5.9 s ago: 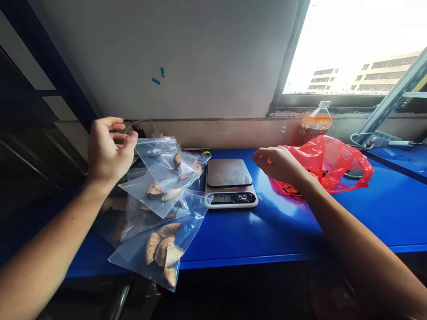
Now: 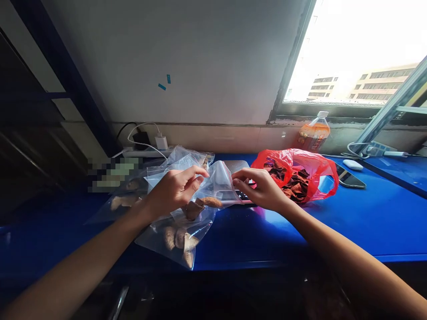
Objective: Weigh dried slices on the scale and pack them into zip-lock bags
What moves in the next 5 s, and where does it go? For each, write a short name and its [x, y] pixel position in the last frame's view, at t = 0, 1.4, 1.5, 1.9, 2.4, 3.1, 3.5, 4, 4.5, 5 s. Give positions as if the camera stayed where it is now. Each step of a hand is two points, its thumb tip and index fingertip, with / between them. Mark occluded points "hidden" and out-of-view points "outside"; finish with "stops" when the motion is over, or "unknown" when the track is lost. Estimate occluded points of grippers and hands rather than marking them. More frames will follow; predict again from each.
zip-lock bag with a few dark slices: [210, 190] [218, 206] [220, 208] [219, 214] [219, 216] [221, 217] [220, 219] [217, 222] [215, 231] [219, 232]
left hand: [200, 179]/[205, 178] [216, 196]/[221, 189] [220, 202]/[222, 200] [221, 205]/[219, 208] [221, 206]/[220, 209] [223, 211]/[224, 208] [223, 210]/[223, 211] [222, 212]/[217, 213] [225, 220]/[213, 220] [225, 215]/[220, 217]
right hand: [234, 181]/[232, 185] [230, 198]/[229, 205] [228, 200]/[229, 207] [228, 206]/[227, 214] [229, 206]/[228, 214] [231, 210]/[229, 216] [228, 209]/[233, 215] [228, 210]/[230, 218] [222, 217]/[222, 223] [225, 212]/[228, 219]

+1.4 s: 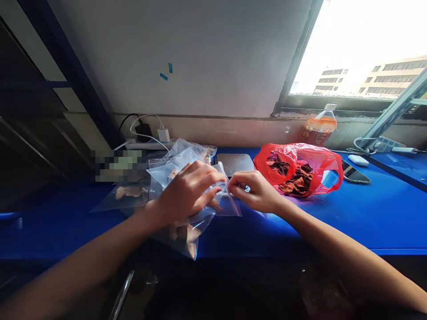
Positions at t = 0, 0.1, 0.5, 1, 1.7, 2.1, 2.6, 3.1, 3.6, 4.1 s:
zip-lock bag with a few dark slices: [220, 196] [222, 198] [220, 204] [220, 205] [223, 207] [222, 208] [219, 211] [216, 220] [220, 221] [221, 202]
left hand: [218, 188]/[223, 182] [221, 193]/[224, 192] [222, 197]/[220, 199] [222, 198]/[221, 200] [224, 202]/[225, 199] [224, 201]/[224, 202] [223, 203]/[219, 204] [226, 211]/[214, 211] [226, 206]/[221, 209] [226, 202]/[219, 203]
right hand: [231, 190]/[231, 197] [229, 192]/[230, 199] [229, 198]/[229, 206] [230, 198]/[229, 206] [232, 202]/[231, 207] [229, 201]/[234, 207] [229, 202]/[232, 209] [224, 208]/[223, 214] [226, 203]/[229, 210] [239, 189]/[242, 195]

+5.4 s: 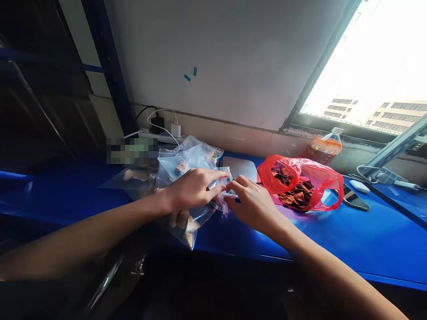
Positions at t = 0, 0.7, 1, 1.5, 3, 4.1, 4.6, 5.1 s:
zip-lock bag with a few dark slices: [220, 189] [222, 195] [232, 192] [228, 163] [344, 230] [314, 154] [345, 143] [180, 148]
left hand: [224, 187]/[231, 175] [233, 211]/[242, 170] [225, 237]/[247, 164] [235, 177]/[225, 122] [221, 195]/[226, 195] [187, 194]/[192, 199] [186, 199]/[191, 203] [170, 170]/[202, 169]
right hand: [228, 196]/[227, 191] [223, 218]/[228, 172] [240, 189]/[240, 172] [291, 184]/[286, 163] [366, 259]/[381, 263] [342, 147]/[350, 127] [378, 147]/[386, 120] [216, 181]/[214, 165]

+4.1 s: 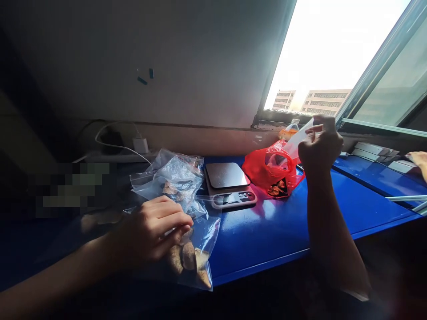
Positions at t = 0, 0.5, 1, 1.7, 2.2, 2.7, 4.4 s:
zip-lock bag with a few dark slices: [291, 148] [318, 133] [173, 182] [183, 209] [208, 239] [208, 276] hidden
left hand: [183, 226]/[190, 230] [183, 232]/[190, 235] [159, 210]/[194, 191] [158, 189]/[153, 203] [206, 185]/[202, 195] [219, 204]/[211, 217] unknown
right hand: [311, 138]/[313, 120] [340, 135]/[341, 112] [222, 207]/[233, 199] [230, 169]/[226, 178] [232, 201]/[239, 208] [225, 211]/[226, 218] [251, 173]/[260, 180]

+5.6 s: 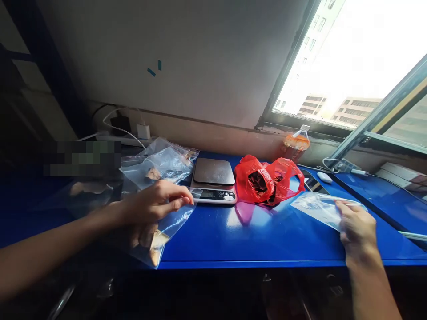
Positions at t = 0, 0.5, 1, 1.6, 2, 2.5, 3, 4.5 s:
red plastic bag of dried slices: [268, 181] [268, 181] [268, 181] [265, 174] [278, 148] [276, 172] [272, 164] [267, 162]
zip-lock bag with a few dark slices: [324, 210] [300, 199] [298, 215] [303, 226] stops
zip-lock bag with three mixed slices: [152, 174] [152, 174] [152, 174] [152, 174] [152, 174] [152, 174] [152, 174] [162, 176]
left hand: [185, 197]/[193, 203] [180, 205]/[190, 208] [186, 199]/[192, 202] [262, 174]/[265, 164] [266, 156]/[269, 152] [254, 151]/[253, 154] [255, 155]/[258, 159] [163, 157]/[162, 146]
right hand: [334, 192]/[325, 196] [308, 208]/[318, 201] [311, 232]/[303, 216] [292, 161]/[290, 168] [308, 114]/[303, 117] [319, 186]/[324, 183] [258, 184]/[259, 181] [238, 163]/[243, 153]

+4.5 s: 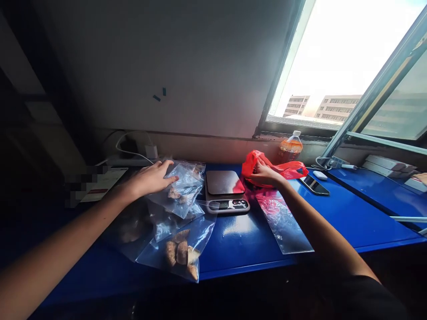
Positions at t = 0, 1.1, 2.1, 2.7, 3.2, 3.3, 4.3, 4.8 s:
zip-lock bag with three mixed slices: [177, 194] [193, 232] [187, 242] [189, 239] [193, 241] [192, 241] [191, 243] [192, 245]
left hand: [178, 176]/[174, 166] [203, 192]/[204, 192] [202, 196]/[205, 190] [212, 210]/[214, 204] [212, 205]/[211, 206] [211, 204]/[213, 203] [211, 205]/[213, 204] [212, 208]/[211, 213]
right hand: [245, 173]/[248, 163] [224, 195]/[219, 196] [218, 210]/[215, 199] [218, 207]/[217, 199] [215, 206]/[222, 210] [216, 205]/[223, 210] [218, 205]/[228, 212] [215, 210]/[225, 213]

